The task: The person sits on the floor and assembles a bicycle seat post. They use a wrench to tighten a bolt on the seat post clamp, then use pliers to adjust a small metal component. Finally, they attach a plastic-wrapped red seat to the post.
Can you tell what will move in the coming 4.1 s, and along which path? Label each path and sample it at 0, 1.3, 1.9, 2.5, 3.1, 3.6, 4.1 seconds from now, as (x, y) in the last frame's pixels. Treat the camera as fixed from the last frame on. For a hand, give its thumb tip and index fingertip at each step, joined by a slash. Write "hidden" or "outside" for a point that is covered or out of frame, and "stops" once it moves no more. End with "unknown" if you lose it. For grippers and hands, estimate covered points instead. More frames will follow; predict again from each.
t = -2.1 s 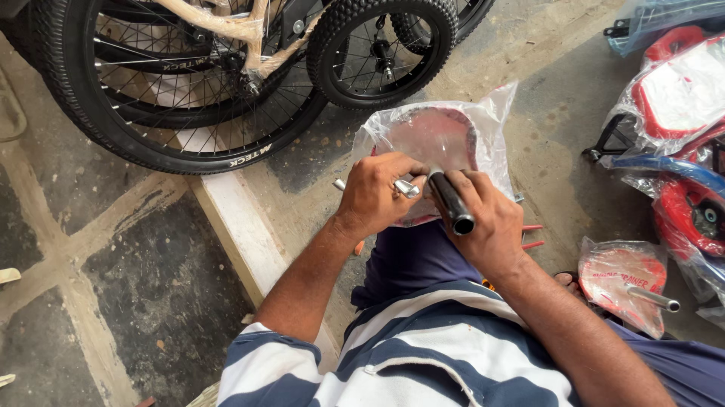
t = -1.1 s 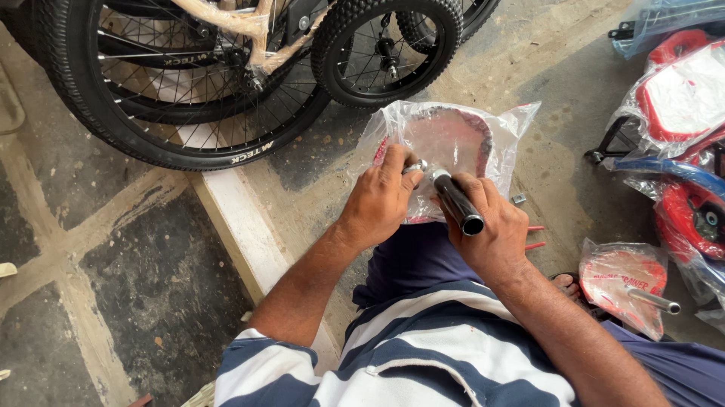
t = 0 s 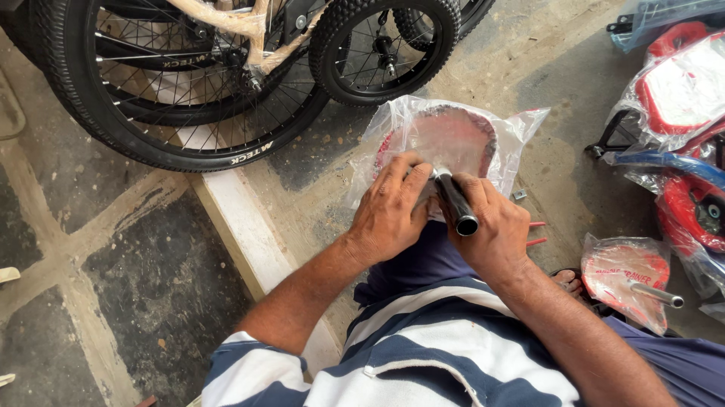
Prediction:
plastic-wrapped red seat with black post: (439, 161) (444, 164) (444, 164) (457, 172) (462, 156) (465, 161) (460, 155)
silver offset ring spanner: hidden (367, 203) (366, 205) (374, 205) (372, 200) (392, 189) (383, 162)
small flat silver spanner: hidden (512, 211) (456, 214) (489, 204) hidden hidden hidden
left hand: (426, 202)/(427, 167) (426, 186)/(428, 162) (433, 185)/(433, 162) (446, 199)/(450, 176) (433, 169)/(449, 147) (397, 150)/(410, 130) (382, 132)/(382, 103)
right hand: (442, 197)/(453, 179) (513, 218)/(534, 203) (441, 254)/(449, 233) (498, 214)/(500, 209) (472, 218)/(475, 190) (472, 213)/(486, 181) (472, 205)/(490, 181)

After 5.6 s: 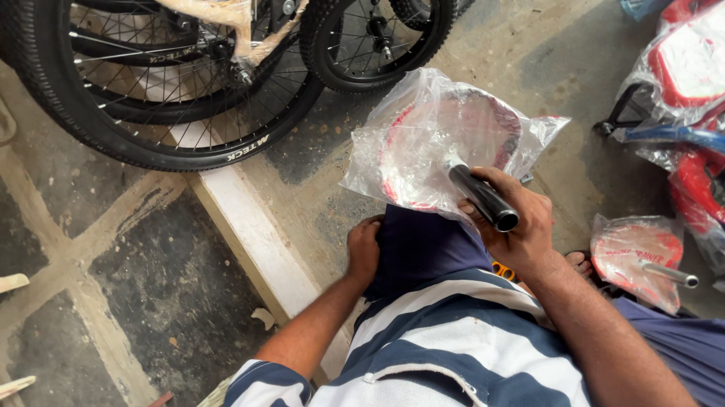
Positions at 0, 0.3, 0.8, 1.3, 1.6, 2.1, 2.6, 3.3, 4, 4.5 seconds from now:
plastic-wrapped red seat with black post: (451, 150) (453, 148) (450, 149) (489, 144) (489, 152) (458, 146) (448, 151) (448, 151) (456, 166) (458, 166)
silver offset ring spanner: hidden (372, 232) (378, 236) (382, 240) (359, 241) (313, 174) (451, 126) (485, 150) (504, 267) (513, 263)
small flat silver spanner: hidden hidden hidden hidden hidden hidden hidden (438, 125) (395, 166) (425, 192)
left hand: (376, 224)/(387, 216) (367, 239)/(384, 213) (365, 208)/(370, 205) (369, 224)/(371, 215) (391, 232)/(391, 233) (323, 177)/(329, 175) (452, 141)/(458, 122) (438, 131)/(442, 120) (412, 170)/(402, 162) (433, 200)/(421, 189)
right hand: (459, 205)/(476, 169) (458, 205)/(477, 169) (462, 201)/(478, 166) (498, 200)/(527, 171) (504, 207)/(524, 177) (453, 206)/(469, 167) (505, 123)/(507, 107) (531, 127)/(512, 131) (443, 275)/(453, 236) (452, 265)/(466, 221)

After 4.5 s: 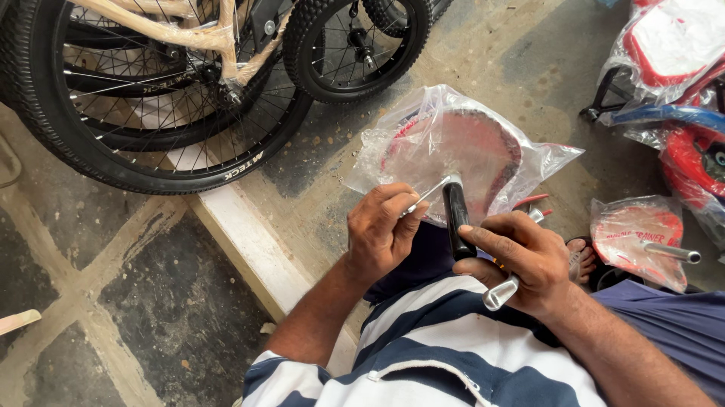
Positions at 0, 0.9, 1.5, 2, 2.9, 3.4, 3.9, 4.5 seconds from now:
plastic-wrapped red seat with black post: (453, 170) (447, 167) (450, 166) (455, 169) (472, 215) (488, 305) (485, 314) (491, 313)
silver offset ring spanner: (515, 262) (513, 260) (509, 260) (504, 262) (616, 262) (560, 276) (545, 260) (542, 238)
small flat silver spanner: (421, 200) (419, 178) hidden hidden hidden (449, 275) (453, 282) hidden
left hand: (430, 207)/(417, 197) (428, 182)/(428, 168) (420, 197)/(432, 172) (431, 202)/(445, 166) (456, 248)/(455, 202) (469, 309)/(478, 288) (472, 318)/(484, 295) (473, 306)/(474, 286)
right hand: (455, 269)/(464, 225) (455, 267)/(464, 221) (449, 274)/(459, 225) (447, 275)/(454, 227) (605, 268)/(605, 251) (513, 324)/(502, 299) (505, 307)/(503, 280) (523, 314)/(509, 292)

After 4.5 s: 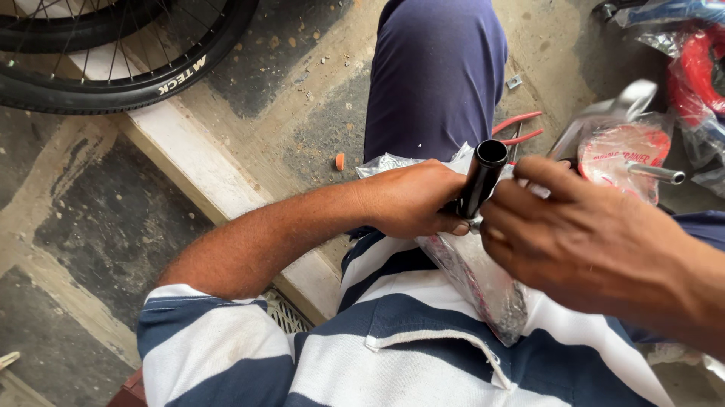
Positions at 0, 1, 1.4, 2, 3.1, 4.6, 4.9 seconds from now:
plastic-wrapped red seat with black post: (476, 240) (484, 236) (484, 225) (486, 212) (495, 202) (507, 216) (512, 222)
silver offset ring spanner: (555, 158) (572, 190) (593, 184) (592, 170) (572, 183) (588, 183) (595, 188)
small flat silver spanner: hidden hidden hidden (452, 117) (465, 160) (472, 175) (471, 177)
left hand: (464, 236)/(464, 214) (469, 226)/(468, 206) (429, 177)/(462, 144) (431, 134)/(426, 126) (469, 126)/(469, 126) (438, 184)/(443, 181) (445, 178)/(454, 176)
right hand: (523, 246)/(509, 222) (541, 206)/(536, 193) (549, 217)/(539, 208) (540, 212)/(547, 195) (536, 199)/(553, 183) (544, 206)/(555, 191) (567, 217)/(553, 204)

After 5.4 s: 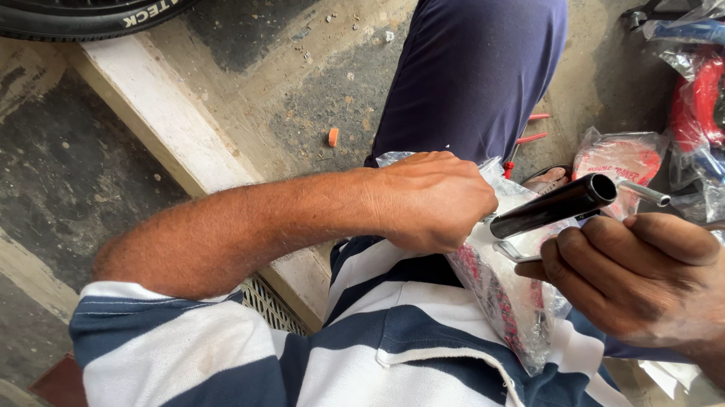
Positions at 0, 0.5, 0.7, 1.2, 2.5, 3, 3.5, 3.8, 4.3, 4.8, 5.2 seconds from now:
plastic-wrapped red seat with black post: (506, 258) (509, 264) (509, 267) (512, 280) (504, 249) (478, 265) (490, 246) (494, 247) (485, 264) (469, 275) (584, 286)
silver offset ring spanner: (595, 244) (600, 245) (600, 244) (613, 256) (451, 273) (574, 245) (495, 303) (501, 306) (576, 254) (507, 232) (585, 259)
small flat silver spanner: (482, 220) (480, 222) (479, 227) (463, 251) (426, 254) (424, 242) (425, 243) (439, 245) (443, 248) (409, 240) (506, 127)
left hand: (449, 223)/(453, 219) (470, 240)/(463, 232) (469, 244)/(472, 231) (458, 274)/(485, 240) (440, 286)/(473, 250) (428, 271)/(457, 237) (428, 275)/(463, 230) (444, 278)/(473, 230) (439, 286)/(463, 238) (412, 266)/(428, 246) (500, 154)/(517, 116)
right hand: (555, 263)/(573, 250) (538, 265)/(578, 250) (541, 274)/(585, 267) (541, 306)/(572, 277) (493, 315)/(513, 296) (492, 281)/(534, 268) (503, 290)/(504, 288) (508, 299)/(514, 302) (550, 269)/(547, 264) (474, 254)/(511, 191) (589, 247)/(619, 234)

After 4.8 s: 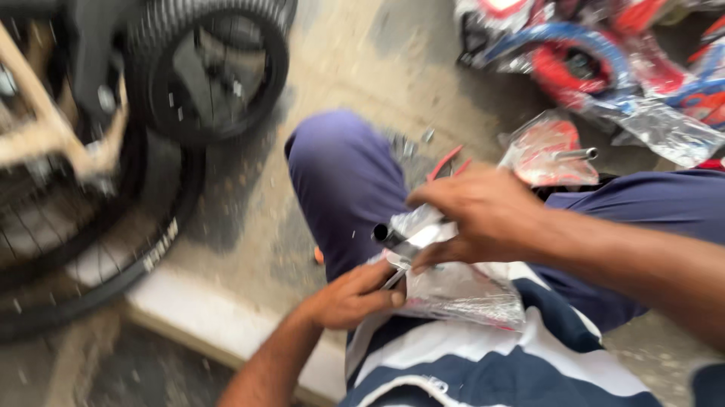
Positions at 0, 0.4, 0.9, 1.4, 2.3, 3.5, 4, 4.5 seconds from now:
plastic-wrapped red seat with black post: (447, 277) (499, 230) (505, 161) (463, 153) (463, 158) (483, 157) stops
silver offset ring spanner: (428, 232) (492, 214) (521, 131) (577, 154) (656, 185) hidden hidden (660, 155)
small flat silver spanner: (392, 280) (372, 174) hidden hidden hidden hidden hidden hidden
plastic-wrapped red and white padded carrier: (498, 11) (498, 11) (498, 11) (498, 11) (498, 11) (498, 11) (498, 11) outside
left hand: (402, 298)/(414, 275) (380, 191)/(378, 162) (489, 132)/(473, 90) (435, 142)/(433, 117) (451, 158)/(435, 137) (413, 107)/(409, 70) (440, 140)/(438, 101) (441, 136)/(438, 100)
right hand: (416, 262)/(412, 204) (484, 204)/(491, 183) (507, 134)/(515, 126) (487, 158)/(489, 151) (646, 171)/(647, 166) (597, 187)/(606, 177) (646, 11)/outside outside/(509, 8)

